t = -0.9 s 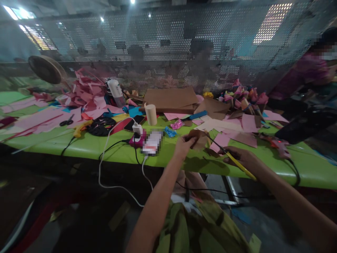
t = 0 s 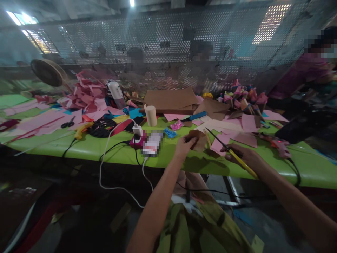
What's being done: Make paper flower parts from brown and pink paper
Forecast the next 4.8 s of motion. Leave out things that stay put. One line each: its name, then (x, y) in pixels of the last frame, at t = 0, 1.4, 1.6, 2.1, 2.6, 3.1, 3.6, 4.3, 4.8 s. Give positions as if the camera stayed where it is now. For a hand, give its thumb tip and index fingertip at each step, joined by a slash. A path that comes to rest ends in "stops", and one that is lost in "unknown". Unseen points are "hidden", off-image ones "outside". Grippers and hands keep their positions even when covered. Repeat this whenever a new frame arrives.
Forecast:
scissors with yellow and red handles: (231, 152) (228, 144) (220, 148) (213, 148) (214, 148) (217, 150) (221, 152) (225, 154) (221, 153)
left hand: (200, 138)/(197, 136) (197, 137)/(189, 133) stops
right hand: (220, 155)/(222, 154) (218, 147)/(219, 143) (211, 149)/(212, 149) (204, 149)/(207, 151) (206, 149)/(207, 151) (208, 152)/(208, 150) (210, 155)/(212, 152) (216, 157)/(216, 154) (212, 157)/(214, 154)

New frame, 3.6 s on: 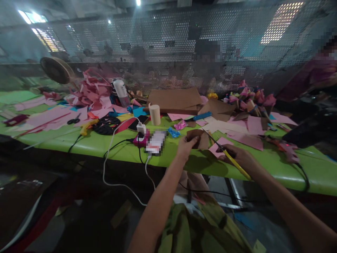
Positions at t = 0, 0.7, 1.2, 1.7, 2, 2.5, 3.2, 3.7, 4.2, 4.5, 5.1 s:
scissors with yellow and red handles: (226, 153) (230, 156) (226, 154) (223, 153) (222, 153) (239, 143) (251, 150) stops
small brown paper piece: (200, 139) (200, 140) (200, 140) (199, 140) (199, 140) (200, 139) (200, 139) (204, 139) (208, 140) stops
right hand: (214, 156)/(216, 153) (220, 158)/(220, 156) (217, 158)/(218, 155) (214, 156)/(215, 154) (213, 156)/(214, 155) (232, 144)/(234, 144) (212, 147)/(207, 141) (207, 142)/(208, 145) (210, 140)/(213, 145) (210, 140)/(211, 144) (210, 139)/(210, 143)

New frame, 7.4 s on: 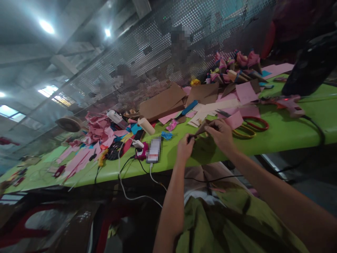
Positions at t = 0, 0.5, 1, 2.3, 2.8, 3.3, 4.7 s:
small brown paper piece: (202, 128) (203, 128) (198, 131) (197, 129) (195, 128) (190, 128) (192, 126)
right hand: (206, 126)/(209, 131) (207, 126)/(210, 130) (199, 133)/(201, 135) (220, 125)/(220, 122) (248, 123)/(244, 118) (244, 122)/(240, 115) unknown

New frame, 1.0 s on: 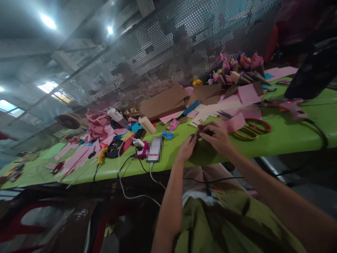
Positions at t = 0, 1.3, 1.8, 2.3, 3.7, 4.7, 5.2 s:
scissors with yellow and red handles: (245, 126) (241, 126) (245, 124) (245, 122) hidden (229, 122) outside
small brown paper piece: (199, 131) (198, 130) (197, 129) (192, 128) (194, 126) (198, 122) (229, 102)
left hand: (197, 137)/(201, 139) (196, 136)/(198, 137) (196, 134)/(198, 137) (194, 133)/(196, 136) (193, 132)/(196, 134) (197, 128)/(206, 126) (223, 111)/(225, 114)
right hand: (201, 133)/(203, 135) (222, 126)/(223, 122) (250, 125)/(246, 119) (246, 124)/(242, 117) unknown

